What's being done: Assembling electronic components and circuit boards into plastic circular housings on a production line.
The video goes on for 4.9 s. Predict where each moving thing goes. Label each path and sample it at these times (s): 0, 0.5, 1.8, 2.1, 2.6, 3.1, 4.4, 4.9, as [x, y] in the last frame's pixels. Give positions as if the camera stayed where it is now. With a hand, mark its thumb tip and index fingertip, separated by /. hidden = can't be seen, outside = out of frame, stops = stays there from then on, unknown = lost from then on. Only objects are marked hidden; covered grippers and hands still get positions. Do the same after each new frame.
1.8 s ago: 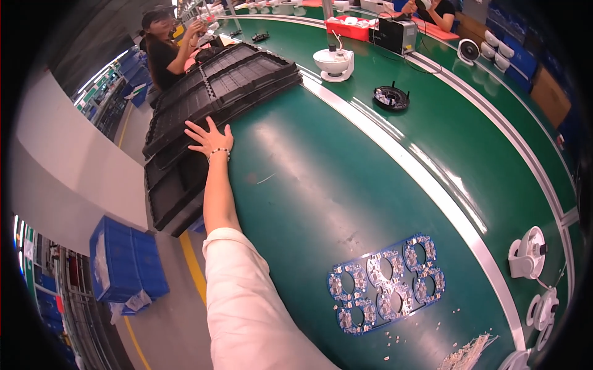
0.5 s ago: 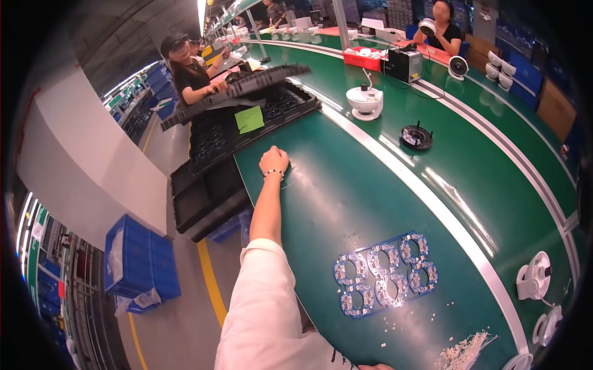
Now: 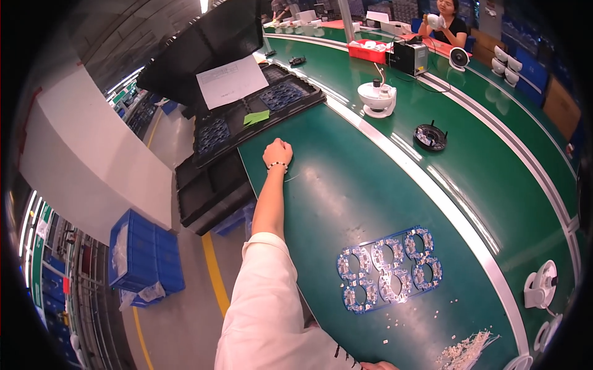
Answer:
blue circuit board panel: [389, 269] [389, 269] [389, 269] [389, 269] [399, 246] [331, 122] [332, 139] [332, 139]
black disc with circuit board: [430, 137] [430, 137] [430, 137] [430, 137] [430, 137] [430, 137] [515, 227] [486, 236]
white plastic ring housing: hidden hidden hidden hidden hidden hidden [522, 336] [475, 313]
right hand: outside/[366, 363] outside/[365, 364] outside/[363, 367] outside/[367, 368] outside/[366, 368] outside/[377, 368] [498, 365]/[504, 362] [452, 336]/[490, 297]

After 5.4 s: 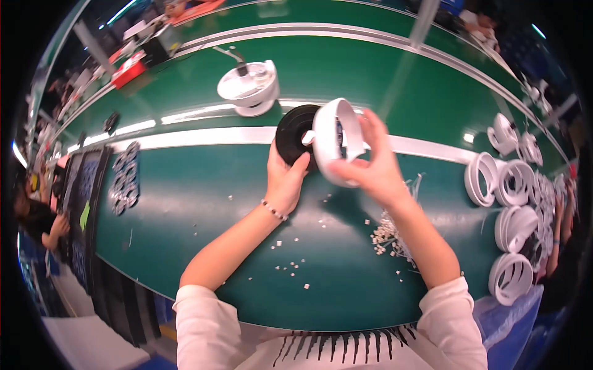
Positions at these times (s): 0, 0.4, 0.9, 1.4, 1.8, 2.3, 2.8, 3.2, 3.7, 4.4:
black disc with circuit board: [301, 137] [334, 172] [323, 166] [323, 171] [327, 168] [328, 176] [324, 176] [328, 167] [316, 162] [349, 104]
white plastic ring housing: [339, 142] [338, 173] [333, 148] [337, 159] [339, 154] [330, 176] [326, 176] [331, 168] [320, 164] [340, 103]
left hand: [311, 154]/[293, 127] [283, 136]/[329, 139] [297, 144]/[330, 140] [290, 134]/[333, 141] [291, 136]/[326, 139] [280, 137]/[332, 147] [292, 145]/[326, 149] [284, 129]/[323, 135] [283, 136]/[316, 142] [271, 83]/[282, 87]
right hand: [331, 164]/[363, 109] [334, 215]/[322, 144] [334, 159]/[359, 129] [337, 163]/[348, 132] [329, 190]/[356, 108] [327, 215]/[330, 136] [321, 216]/[330, 140] [306, 209]/[342, 132] [323, 191]/[321, 175] [513, 355]/[516, 346]

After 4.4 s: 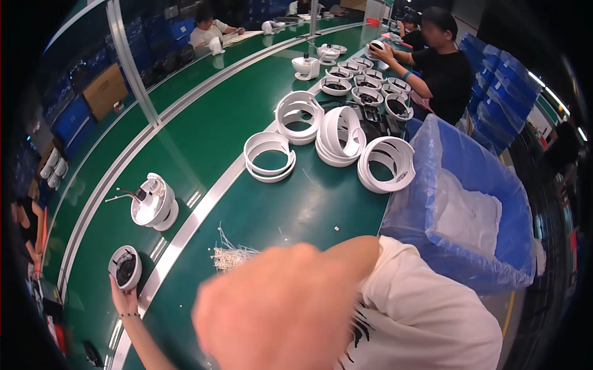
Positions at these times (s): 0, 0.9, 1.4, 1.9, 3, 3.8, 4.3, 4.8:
black disc with circuit board: [125, 268] [118, 258] stops
white plastic ring housing: [125, 268] [118, 258] stops

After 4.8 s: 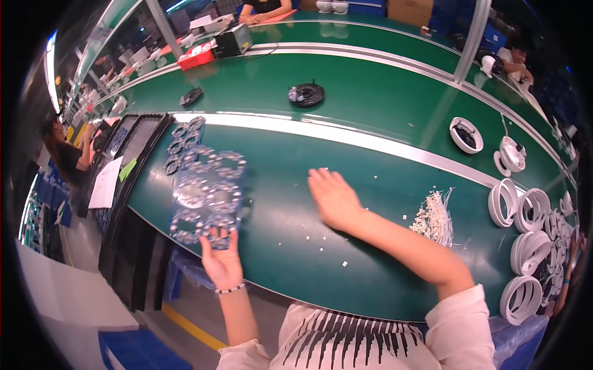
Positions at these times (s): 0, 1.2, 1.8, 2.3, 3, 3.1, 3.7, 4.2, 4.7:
blue circuit board panel: [208, 196] [262, 181] [220, 195] [262, 198] [269, 203] [276, 203] [295, 205] stops
black disc with circuit board: [306, 94] [306, 94] [306, 94] [306, 94] [306, 94] [306, 94] [306, 94] [306, 94] [388, 121]
white plastic ring housing: [504, 202] [504, 202] [504, 202] [504, 202] [504, 202] [504, 202] [508, 202] [504, 204] [516, 167]
left hand: [198, 237]/[209, 226] [243, 226]/[255, 217] [212, 226]/[222, 216] [235, 229]/[246, 223] [253, 243]/[262, 237] [259, 241]/[268, 236] [284, 221]/[267, 233] [395, 108]/[386, 93] [389, 109]/[391, 102]
right hand: [324, 198]/[315, 177] [337, 197]/[341, 194] [331, 205]/[335, 197] [350, 207]/[349, 196] [366, 186]/[365, 174] [380, 178]/[378, 167] [503, 191]/[513, 192] [494, 193]/[500, 201] [509, 180]/[512, 182]

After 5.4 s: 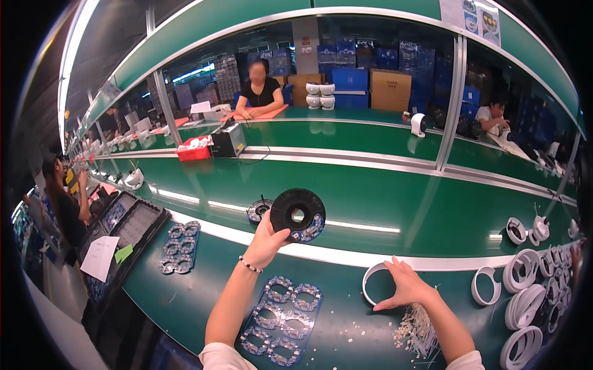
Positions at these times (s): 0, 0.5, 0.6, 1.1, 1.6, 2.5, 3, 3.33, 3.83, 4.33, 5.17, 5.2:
black disc with circuit board: [297, 216] [308, 214] [307, 216] [317, 224] [344, 247] [335, 265] [339, 262] [326, 273] [344, 270] [301, 212] [364, 226] [364, 226]
black disc with circuit board: [260, 211] [260, 211] [260, 211] [260, 211] [260, 211] [260, 211] [260, 211] [260, 211] [260, 211] [260, 211] [382, 224] [383, 224]
white plastic ring housing: [383, 285] [384, 278] [377, 278] [367, 291] [349, 250] [340, 265] [340, 260] [318, 277] [347, 268] [303, 213] [365, 224] [365, 224]
white plastic ring housing: [485, 286] [485, 286] [485, 286] [485, 286] [485, 286] [485, 286] [485, 286] [485, 286] [485, 286] [482, 276] [477, 277] [475, 277]
left hand: [289, 231]/[285, 206] [305, 232]/[300, 208] [305, 234]/[300, 209] [317, 241]/[310, 215] [352, 284]/[353, 234] [310, 256]/[330, 238] [303, 239]/[341, 244] [328, 255]/[347, 248] [323, 239]/[346, 246] [264, 198]/[277, 199] [361, 212]/[357, 199] [360, 212]/[357, 200]
right hand: [378, 313]/[388, 261] [379, 306]/[388, 253] [380, 306]/[379, 255] [380, 306]/[379, 250] [367, 265]/[388, 220] [326, 303]/[357, 238] [331, 302]/[351, 236] [329, 293]/[359, 237] [367, 288]/[356, 284] [475, 271]/[488, 256] [470, 287]/[473, 287] [467, 287]/[471, 288]

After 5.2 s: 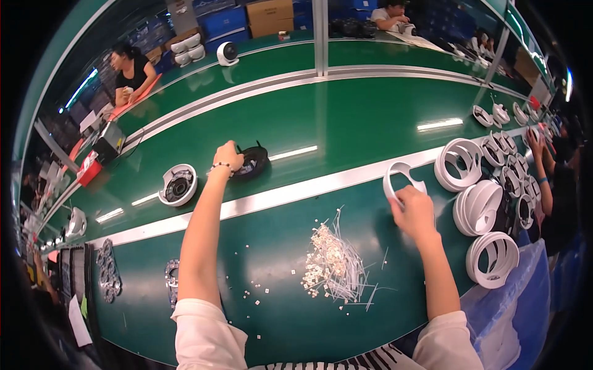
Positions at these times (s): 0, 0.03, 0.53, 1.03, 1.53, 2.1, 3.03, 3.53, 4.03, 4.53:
black disc with circuit board: [248, 162] [250, 161] [276, 158] [238, 173] [205, 192] [233, 232] [235, 247] [231, 248] [190, 247] [225, 244]
white plastic ring housing: [404, 185] [401, 186] [387, 197] [394, 199] [392, 197] [213, 238] [207, 259] [201, 257] [193, 254] [191, 251]
left hand: [241, 153]/[233, 141] [240, 153]/[234, 142] [266, 151]/[250, 138] [222, 185]/[223, 165] [181, 218]/[179, 195] [197, 252]/[221, 219] [191, 220]/[217, 218] [165, 227]/[214, 218] [144, 227]/[183, 204] [158, 222]/[200, 213]
right hand: [394, 201]/[399, 201] [390, 202]/[395, 202] [372, 216]/[384, 206] [381, 217]/[411, 170] [381, 221]/[405, 163] [225, 280]/[242, 178] [223, 301]/[207, 204] [220, 295]/[206, 210] [212, 288]/[193, 211] [218, 286]/[194, 211]

